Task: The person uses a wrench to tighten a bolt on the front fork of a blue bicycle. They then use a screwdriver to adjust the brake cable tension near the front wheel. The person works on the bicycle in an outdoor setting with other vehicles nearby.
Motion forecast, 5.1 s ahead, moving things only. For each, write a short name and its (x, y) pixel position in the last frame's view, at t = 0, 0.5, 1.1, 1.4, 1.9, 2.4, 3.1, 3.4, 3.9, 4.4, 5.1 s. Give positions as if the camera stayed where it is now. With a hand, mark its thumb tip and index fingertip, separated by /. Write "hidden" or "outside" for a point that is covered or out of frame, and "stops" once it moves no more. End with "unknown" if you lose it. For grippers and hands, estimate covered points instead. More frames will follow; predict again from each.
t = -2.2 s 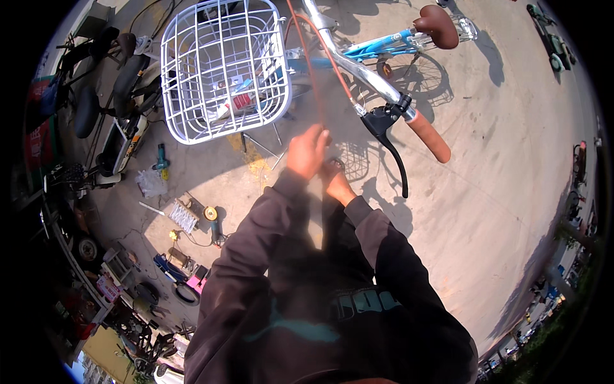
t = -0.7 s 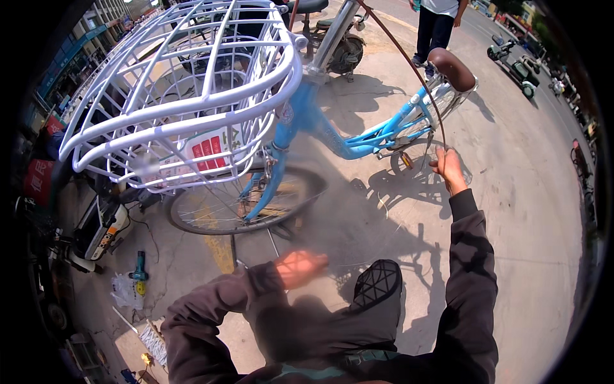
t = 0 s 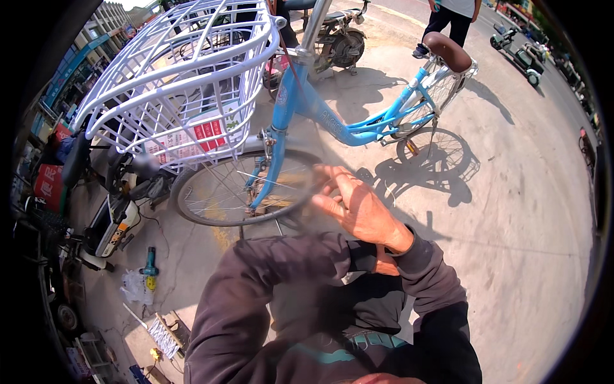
brake cable with brown housing: (286, 53) (282, 30) (286, 45) (282, 43) (282, 41) (272, 13) (339, 124) (341, 138) (372, 131) (428, 95) (302, 21)
left hand: (382, 261)/(383, 257) (346, 181)/(355, 152) (284, 67)/(281, 62) (282, 66)/(270, 57) (277, 60)/(273, 53) (268, 71)/(268, 67) (244, 264)/(243, 262) (233, 302)/(233, 300) (257, 352)/(254, 351) (261, 339)/(259, 339) (267, 344)/(265, 343)
right hand: (317, 206)/(318, 178) (384, 61)/(360, 45) (347, 5)/(348, 6) (331, 9)/(335, 12) (318, 19)/(316, 19) (322, 43)/(317, 29) (415, 205)/(414, 202) (417, 190)/(419, 175) (361, 115)/(327, 125) (472, 34)/(465, 30) outside

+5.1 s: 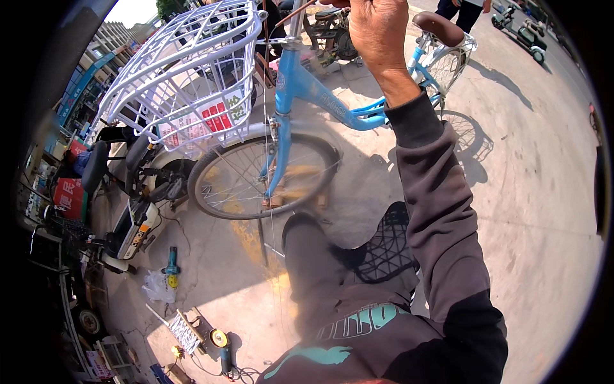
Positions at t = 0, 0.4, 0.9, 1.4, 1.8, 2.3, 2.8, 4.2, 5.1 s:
brake cable with brown housing: (293, 14) (271, 26) (260, 76) (267, 84) (284, 88) (276, 41) outside outside outside
blue bicycle with white basket: (321, 98) (321, 98) (321, 98) (321, 98) (321, 98) (321, 98) (321, 98) (321, 98) (332, 106)
left hand: (287, 336)/(286, 335) (289, 336)/(288, 335) (291, 183)/(289, 176) (304, 227)/(309, 225) (317, 240)/(316, 238) (315, 243)/(316, 243) (327, 256)/(324, 257) (334, 258)/(332, 255) (321, 241)/(322, 238)
right hand: outside outside outside outside (292, 128)/(292, 131) (291, 133)/(292, 134) (288, 100)/(286, 100) (302, 159)/(294, 169) outside

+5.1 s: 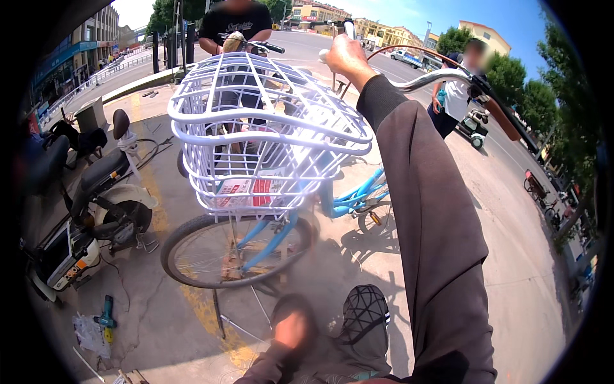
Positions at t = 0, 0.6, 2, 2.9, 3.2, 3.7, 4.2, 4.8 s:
brake cable with brown housing: (343, 88) (351, 86) (319, 191) stops
left hand: (303, 317)/(302, 314) (329, 312)/(334, 306) (284, 227)/(274, 213) (257, 295)/(254, 282) (281, 208)/(275, 204) (286, 207)/(283, 199) (284, 206)/(279, 199) (283, 205)/(277, 195)
right hand: (334, 52)/(339, 44) (339, 24)/(344, 25) (312, 216)/(316, 205) (302, 213)/(295, 212) (296, 208)/(291, 210) (298, 208)/(295, 203) (303, 207)/(298, 203) (295, 209)/(292, 204)

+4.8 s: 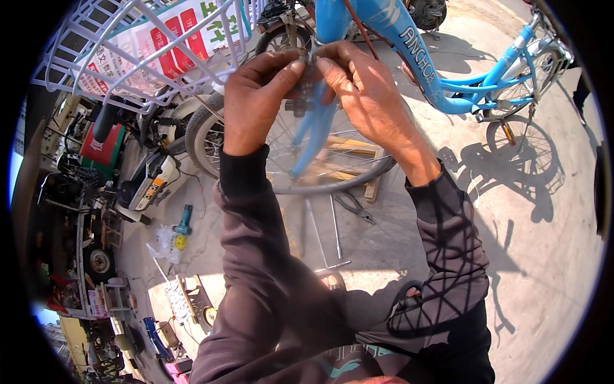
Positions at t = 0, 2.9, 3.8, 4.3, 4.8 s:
T-handle socket wrench: (336, 228) (336, 228) (321, 214) (430, 235) (452, 279)
right hand: (320, 67)/(322, 63) (355, 207)/(354, 208) (349, 220)/(355, 222) (412, 244)/(420, 230) (489, 270)/(492, 269)

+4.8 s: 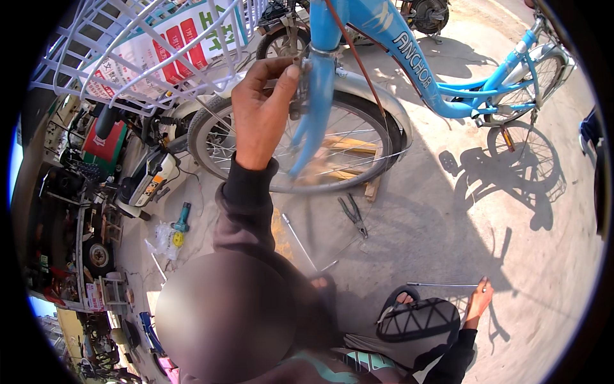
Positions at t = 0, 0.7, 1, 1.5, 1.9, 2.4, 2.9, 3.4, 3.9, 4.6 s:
T-handle socket wrench: (446, 285) (456, 188) (424, 128) (413, 109) (411, 95) (409, 93) (406, 95) (416, 95) (409, 100) (413, 96)
left hand: (293, 70)/(294, 64) (288, 70)/(289, 61) (279, 74)/(284, 67) (282, 72)/(286, 66) (285, 75)/(288, 69) (290, 74)/(293, 64) (293, 72)/(293, 57) (290, 66)/(304, 54) stops
right hand: (484, 277)/(488, 277) (496, 239)/(483, 232) (479, 173)/(470, 158) (474, 142)/(465, 128) (487, 115)/(482, 103) (492, 84)/(460, 100) (478, 92)/(470, 83) (495, 129)/(511, 86) (473, 126)/(470, 118) (482, 100)/(470, 137)

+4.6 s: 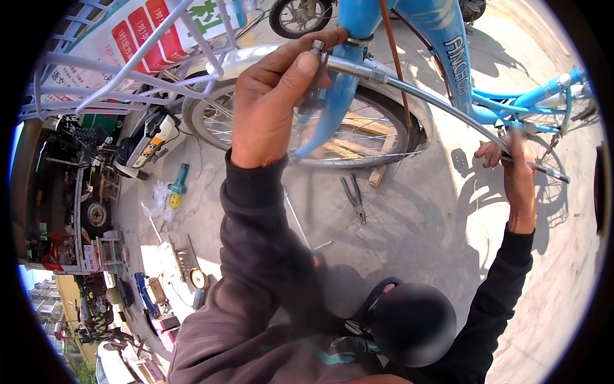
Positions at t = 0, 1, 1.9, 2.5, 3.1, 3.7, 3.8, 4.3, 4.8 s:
brake cable with brown housing: (394, 53) hidden (542, 91) (383, 80) (295, 63) (338, 50) (335, 47) (335, 50) (328, 52)
T-handle socket wrench: (449, 108) (402, 291) stops
left hand: (310, 54)/(327, 35) (324, 49)/(326, 21) (370, 252)/(372, 244) (419, 295)/(415, 298) (438, 293)/(461, 297) (328, 65)/(322, 44) (328, 65)/(325, 45) stops
right hand: (520, 131)/(494, 162) (415, 265)/(420, 256) (578, 230)/(570, 236) (339, 210)/(346, 192) (535, 91)/(512, 51) (514, 31)/(490, 10) (510, 22)/(485, 4) (525, 15)/outside (478, 9)/outside

